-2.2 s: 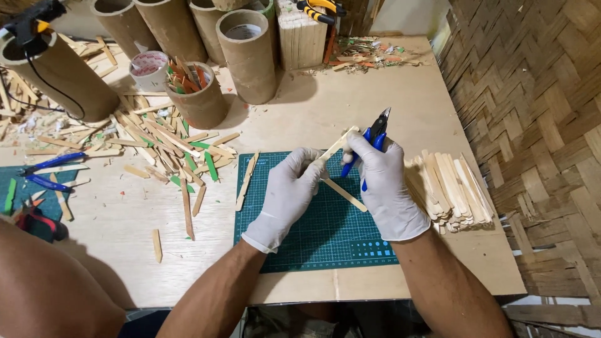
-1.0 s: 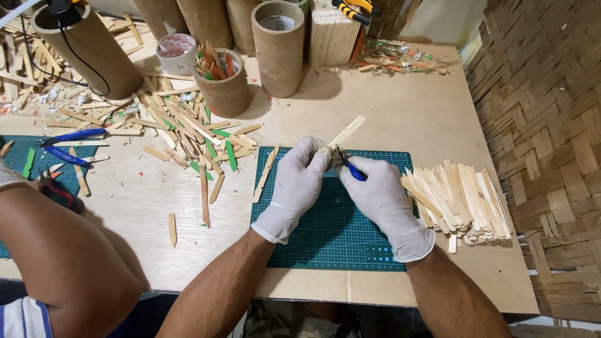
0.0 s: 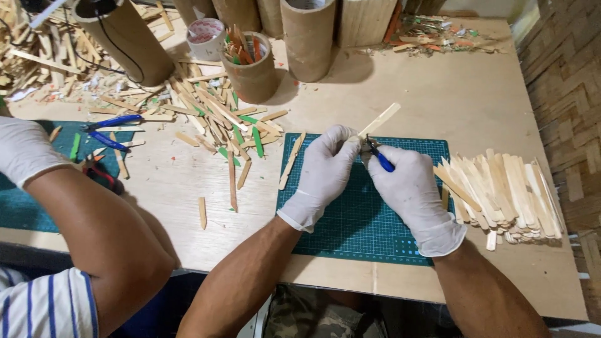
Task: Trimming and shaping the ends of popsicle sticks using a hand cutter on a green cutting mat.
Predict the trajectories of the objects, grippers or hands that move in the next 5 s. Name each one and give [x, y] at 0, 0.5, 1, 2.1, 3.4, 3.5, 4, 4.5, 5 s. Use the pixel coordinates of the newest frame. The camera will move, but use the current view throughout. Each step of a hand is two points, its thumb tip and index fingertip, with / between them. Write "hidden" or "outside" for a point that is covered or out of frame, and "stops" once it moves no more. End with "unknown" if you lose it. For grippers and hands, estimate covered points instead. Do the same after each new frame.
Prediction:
blue-handled hand cutter: [378, 156] [378, 157] [377, 157] [437, 127] [455, 129] [464, 131] [388, 239] [374, 234] [384, 175]
pointed wooden popsicle stick: [375, 124] [373, 125] [373, 125] [384, 132] [382, 129] [388, 130] [354, 149] [342, 146] [338, 133]
left hand: [357, 140]/[363, 143] [358, 143]/[362, 147] [359, 143]/[363, 146] [371, 144]/[375, 150] [368, 138]/[361, 130] [368, 138]/[363, 129] [347, 133]/[350, 119] [331, 129]/[342, 115] [332, 115]/[332, 105]
right hand: [371, 150]/[370, 162] [371, 151]/[376, 172] [370, 149]/[381, 173] [407, 122]/[406, 120] [422, 118]/[425, 122] [420, 120]/[424, 127] [375, 213]/[370, 202] [363, 192]/[355, 196] [349, 167]/[351, 161]

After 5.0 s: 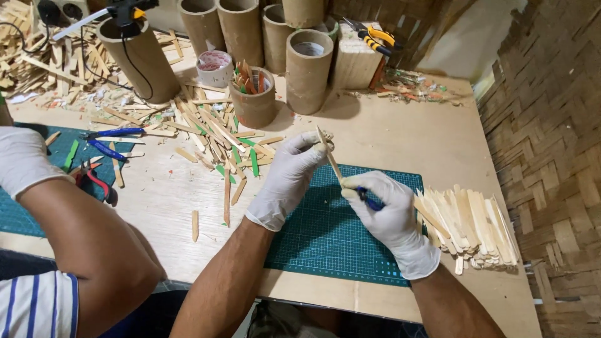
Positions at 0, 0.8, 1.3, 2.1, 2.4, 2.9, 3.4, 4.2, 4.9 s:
blue-handled hand cutter: [370, 198] [381, 174] [379, 175] [403, 166] [404, 176] [374, 194] [422, 164] [431, 156] [426, 155]
pointed wooden popsicle stick: [332, 160] [363, 145] [360, 147] [367, 165] [372, 164] [391, 156] [364, 147] [375, 159] [365, 156]
left hand: [327, 143]/[327, 136] [322, 160]/[321, 150] [362, 172]/[363, 161] [358, 182]/[362, 181] [363, 178]/[364, 163] [365, 177]/[371, 163] [341, 154]/[347, 151] [350, 160]/[352, 159] [347, 158]/[351, 159]
right hand: [341, 189]/[343, 184] [359, 175]/[361, 172] [354, 171]/[359, 176] [377, 163]/[378, 162] [380, 163]/[385, 162] [369, 179]/[364, 166] [435, 146]/[419, 141] [398, 156]/[406, 146] [393, 158]/[403, 149]

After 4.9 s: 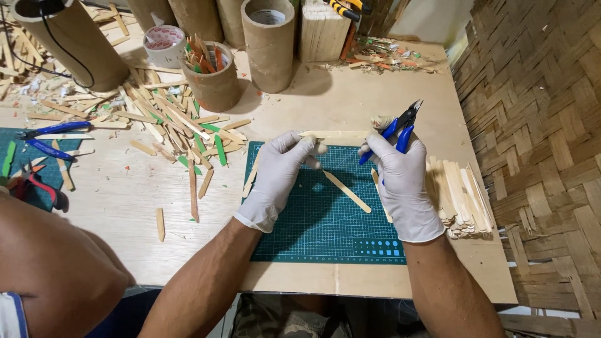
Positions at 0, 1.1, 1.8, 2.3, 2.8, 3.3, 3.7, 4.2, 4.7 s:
blue-handled hand cutter: [399, 130] [382, 137] [357, 148] [388, 132] [399, 134] [394, 134] [397, 133] [386, 135] [359, 146]
pointed wooden popsicle stick: [336, 135] [330, 134] [315, 127] [342, 140] [341, 136] [335, 136] [344, 137] [343, 152] [322, 134]
left hand: [317, 139]/[321, 140] [309, 132]/[313, 135] [335, 148]/[332, 139] [328, 159]/[334, 155] [328, 147]/[325, 133] [323, 140]/[326, 138] [321, 139]/[321, 132] [341, 164]/[339, 163] [325, 141]/[322, 135]
right hand: [365, 135]/[375, 125] [351, 143]/[358, 136] [330, 155]/[336, 151] [358, 134]/[362, 128] [372, 129]/[378, 128] [368, 130]/[373, 129] [368, 132]/[376, 128] [354, 138]/[359, 129] [334, 156]/[336, 150]

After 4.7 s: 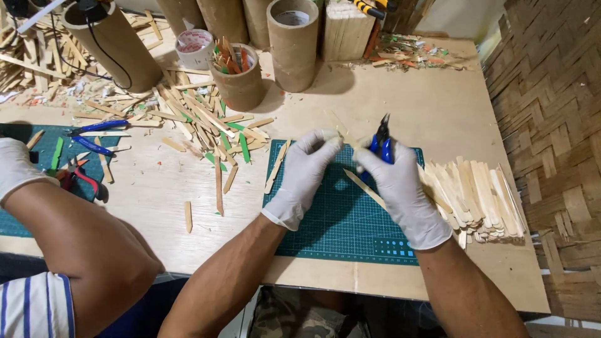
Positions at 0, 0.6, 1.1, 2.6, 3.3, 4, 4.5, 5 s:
blue-handled hand cutter: [380, 144] [413, 129] [410, 130] [378, 156] [383, 146] [389, 140] [403, 136] [389, 156]
pointed wooden popsicle stick: [343, 131] [362, 134] [359, 139] [297, 101] [338, 142] [351, 129] [356, 115] [345, 119]
wooden template stick: hidden hidden hidden [310, 167] [310, 167] [326, 154] [322, 148] [342, 144]
left hand: [346, 139]/[343, 133] [338, 137]/[338, 133] [343, 145]/[345, 140] [291, 110]/[291, 110] [329, 145]/[329, 139] [313, 164]/[313, 157] [309, 154]/[309, 153] [344, 149]/[345, 150]
right hand: [354, 154]/[357, 148] [383, 138]/[385, 130] [382, 140]/[385, 133] [363, 166]/[367, 153] [363, 146]/[371, 141] [361, 147]/[370, 151] [373, 137]/[384, 132] [373, 142]/[377, 144]

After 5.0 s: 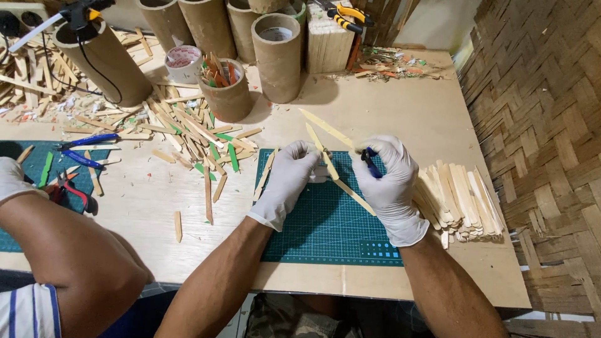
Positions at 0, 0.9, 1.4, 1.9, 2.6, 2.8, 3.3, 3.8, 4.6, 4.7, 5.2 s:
blue-handled hand cutter: [370, 162] [355, 167] [348, 168] [361, 160] [362, 152] [360, 152] [360, 155] [360, 162] [362, 164] [367, 162] [383, 157]
pointed wooden popsicle stick: [328, 129] [313, 135] [314, 135] [312, 134] [314, 138] [314, 140] [312, 138] [313, 138] [314, 143] [319, 143] [340, 144]
wooden template stick: [322, 151] [310, 143] [305, 138] [314, 144] [312, 142] [312, 143] [308, 142] [308, 141] [311, 146] [317, 145] [344, 147]
left hand: [328, 157]/[329, 157] [315, 146]/[313, 144] [322, 141]/[320, 132] [319, 139]/[318, 128] [320, 143]/[317, 129] [324, 147]/[320, 132] [322, 143]/[319, 134] [327, 146]/[321, 130] [327, 151]/[319, 131] [329, 153]/[322, 132] [315, 147]/[321, 129]
right hand: [355, 149]/[358, 151] [333, 161]/[340, 160] [333, 162]/[336, 160] [334, 156]/[339, 153] [337, 158]/[340, 152] [339, 158]/[341, 152] [330, 157]/[340, 146] [336, 158]/[342, 150] [337, 156]/[346, 151] [343, 152]/[352, 147] [375, 143]/[373, 141]

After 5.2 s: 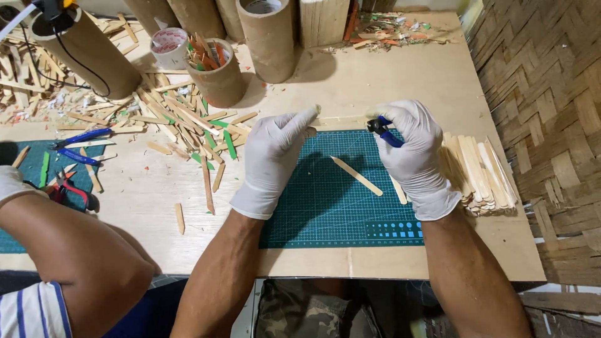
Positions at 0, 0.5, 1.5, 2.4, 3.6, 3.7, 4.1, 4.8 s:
blue-handled hand cutter: [385, 132] [389, 124] [398, 112] [397, 110] [398, 120] [397, 120] [396, 116] [398, 110]
pointed wooden popsicle stick: [338, 122] [343, 123] [350, 136] [349, 136] [352, 142] [353, 141] [353, 138] [354, 147]
wooden template stick: [338, 125] [343, 125] [350, 137] [348, 136] [352, 143] [353, 141] [353, 139] [356, 148]
left hand: [312, 127]/[317, 107] [308, 128]/[316, 115] [327, 147]/[329, 145] [327, 150]/[327, 136] [333, 156]/[333, 146] [334, 157]/[332, 147] [339, 155]/[343, 156] [346, 155]/[358, 163]
right hand: [376, 119]/[373, 116] [362, 120]/[369, 113] [375, 119]/[376, 110] [374, 123]/[375, 111] [370, 129]/[372, 129] [373, 127]/[372, 127] [369, 122]/[366, 119] [369, 110]/[376, 123]

